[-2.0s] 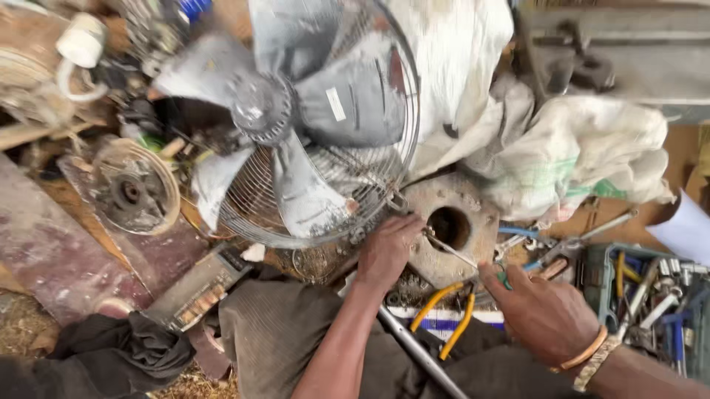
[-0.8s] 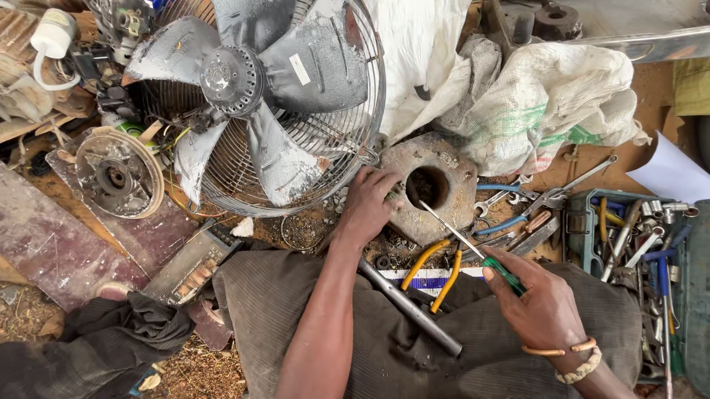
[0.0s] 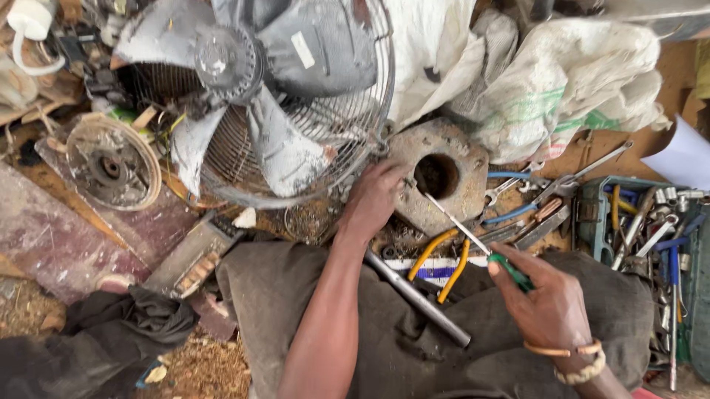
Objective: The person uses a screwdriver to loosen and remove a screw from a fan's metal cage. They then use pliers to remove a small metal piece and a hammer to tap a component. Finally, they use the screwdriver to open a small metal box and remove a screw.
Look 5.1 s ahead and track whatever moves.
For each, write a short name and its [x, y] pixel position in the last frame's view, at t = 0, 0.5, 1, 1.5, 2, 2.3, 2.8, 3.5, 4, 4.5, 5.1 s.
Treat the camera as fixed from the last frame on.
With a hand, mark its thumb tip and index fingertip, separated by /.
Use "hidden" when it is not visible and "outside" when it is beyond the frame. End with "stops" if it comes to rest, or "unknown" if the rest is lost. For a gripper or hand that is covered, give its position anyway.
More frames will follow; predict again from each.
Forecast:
green-handled screwdriver: [479, 244] [460, 226] [463, 222] [463, 218] [469, 219] [473, 226] [466, 214] [555, 218] [565, 211] [586, 224] [586, 224]
small metal fitting with brass screw: [408, 182] [411, 179] [411, 179] [412, 184] [420, 184] [424, 193] [414, 180] [405, 170] stops
left hand: [402, 182]/[413, 166] [410, 186]/[419, 161] [408, 186]/[413, 160] [394, 190]/[414, 172] [394, 191]/[420, 172] [402, 198]/[422, 183] [387, 184]/[413, 166] [323, 202]/[322, 196] [339, 203]/[329, 191] [333, 209]/[323, 193] [340, 210]/[328, 199]
right hand: [490, 269]/[496, 245] [471, 246]/[476, 227] [483, 252]/[472, 229] [476, 236]/[473, 228] [491, 236]/[473, 235] [495, 254]/[488, 246] [481, 235]/[475, 235] [546, 249]/[556, 226] [550, 222]/[559, 201] [497, 247]/[491, 215] [497, 229]/[490, 216]

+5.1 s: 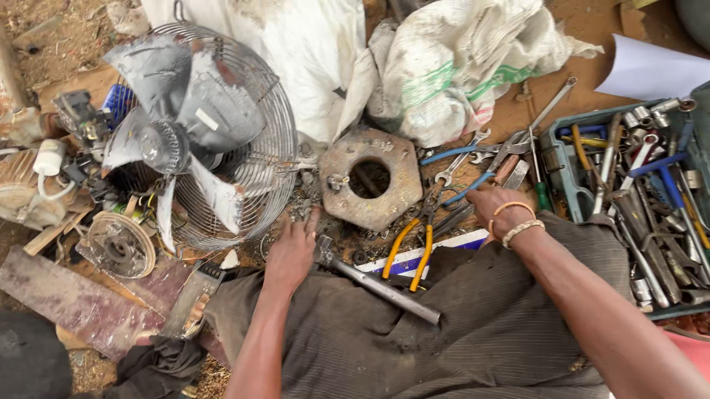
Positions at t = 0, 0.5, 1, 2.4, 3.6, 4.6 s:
flat grey metal blade: [515, 178] [515, 178] [515, 178] [518, 190] [486, 168] hidden
rusty chisel: [309, 215] [446, 189] [475, 163] stops
left hand: [316, 233]/[305, 227] [444, 196]/[431, 199] [396, 262]/[387, 265] [429, 265]/[425, 261] [461, 262]/[466, 249] [350, 207]/[345, 195]
right hand: [481, 208]/[473, 197] [477, 222]/[479, 213] [474, 218]/[473, 210] [485, 223]/[467, 206] [471, 179]/[481, 147] unknown

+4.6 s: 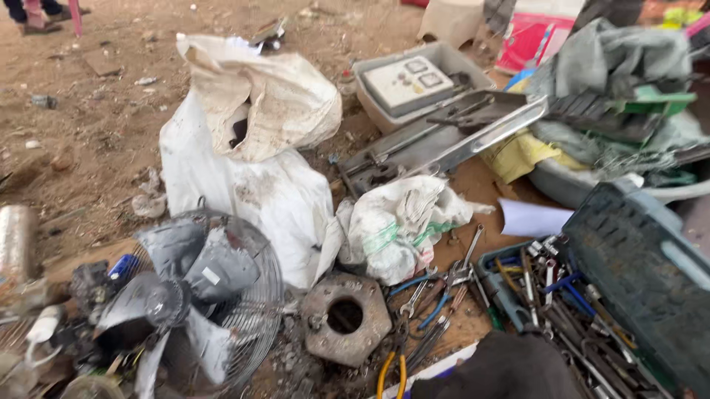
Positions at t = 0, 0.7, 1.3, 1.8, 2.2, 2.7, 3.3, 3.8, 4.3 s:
flat grey metal blade: hidden [358, 391] [329, 344] [330, 343] [324, 334] [310, 337] [321, 325] [325, 316] [327, 316]
left hand: [329, 351]/[324, 340] outside/[334, 395] [318, 365]/[312, 345] [317, 367]/[311, 347] [314, 360]/[306, 343] [308, 349]/[301, 336] [299, 343]/[300, 335] [305, 333]/[308, 322] [310, 328]/[309, 330]

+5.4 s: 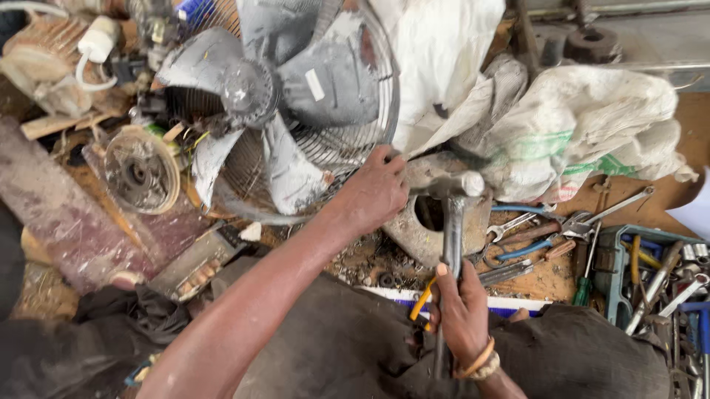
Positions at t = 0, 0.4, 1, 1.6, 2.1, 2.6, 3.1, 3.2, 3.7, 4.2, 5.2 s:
green-handled screwdriver: [588, 266] [588, 266] [588, 266] [588, 266] [588, 266] [588, 266] [588, 266] [588, 266] [588, 266] [585, 267] [478, 243]
steel hammer with metal handle: [451, 260] [484, 270] [480, 325] [464, 297] [507, 303] [438, 326] [410, 332] [416, 338] stops
flat grey metal blade: [413, 192] [416, 193] [400, 219] [406, 210] [406, 209] [387, 250] [366, 255] [369, 256] [334, 231] stops
small metal fitting with brass screw: [408, 201] [408, 201] [408, 201] [408, 201] [408, 201] [408, 201] [408, 201] [408, 201] [408, 201] [408, 199] [418, 212]
left hand: [394, 200]/[386, 197] [396, 199]/[392, 197] [364, 232]/[379, 217] [375, 224]/[385, 202] [378, 224]/[389, 202] [358, 250]/[374, 237] [345, 250]/[361, 230] [349, 249]/[363, 232] [354, 236]/[365, 231] [393, 220]/[402, 209] [429, 221]/[423, 193]
right hand: [446, 267]/[441, 268] [477, 284]/[471, 273] [473, 331]/[470, 323] [458, 316]/[454, 304] [481, 312]/[476, 303] [439, 348]/[429, 336] [427, 371]/[427, 353] outside [534, 305]/[535, 279] [559, 301]/[574, 291] [491, 266]/[494, 242]

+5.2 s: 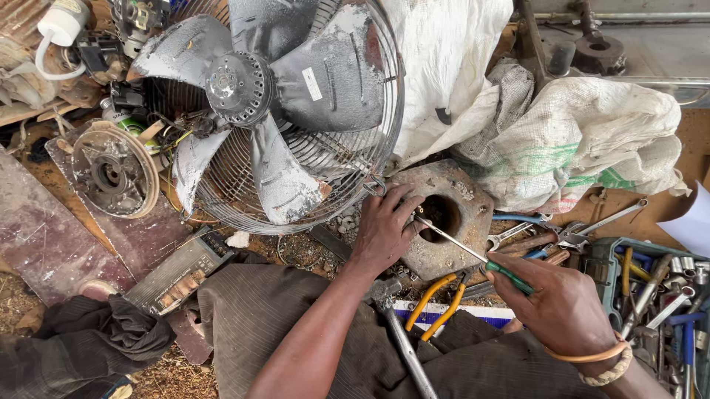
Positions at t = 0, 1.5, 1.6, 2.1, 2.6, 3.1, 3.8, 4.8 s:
green-handled screwdriver: [477, 256] [487, 255] [484, 260] [480, 264] [479, 237] [484, 233] [483, 233] [474, 225]
small metal fitting with brass screw: [415, 219] [415, 214] [418, 215] [419, 219] [415, 206] stops
left hand: [425, 228]/[420, 198] [393, 218]/[422, 204] [392, 216]/[421, 204] [396, 220]/[421, 209] [398, 207]/[418, 197] [396, 207]/[417, 193] [403, 203]/[417, 190] [411, 216]/[432, 188]
right hand: [491, 281]/[493, 255] [505, 267]/[503, 254] [509, 277]/[495, 259] [486, 269]/[483, 256] [493, 239]/[495, 252] [498, 245]/[499, 246] [512, 260]/[523, 255] [455, 206]/[487, 181]

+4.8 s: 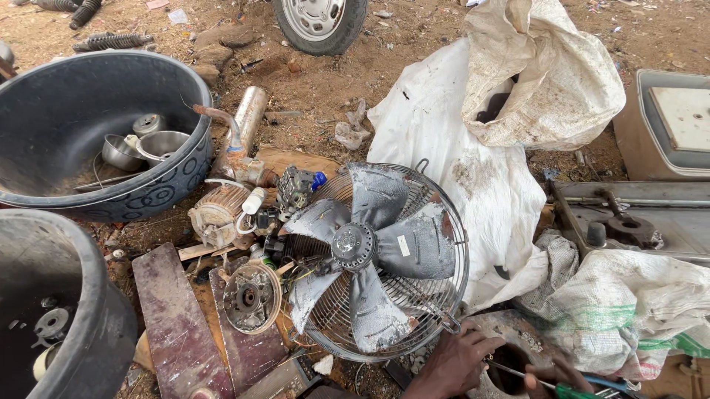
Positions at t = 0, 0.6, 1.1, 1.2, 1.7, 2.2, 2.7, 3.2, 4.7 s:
green-handled screwdriver: [551, 387] [564, 392] outside outside outside [516, 374] outside outside outside
left hand: [482, 368]/[501, 340] [484, 373]/[505, 344] [483, 376]/[502, 342] [483, 378]/[501, 344] [485, 378]/[500, 344] [474, 369]/[498, 344] [493, 371]/[502, 353] [487, 349]/[492, 352] [477, 363]/[498, 344]
right hand: [527, 361]/[555, 338] [535, 383]/[562, 365] [536, 387]/[559, 369] [538, 387]/[568, 369] [560, 392]/[589, 372] [494, 377]/[497, 381] outside outside outside

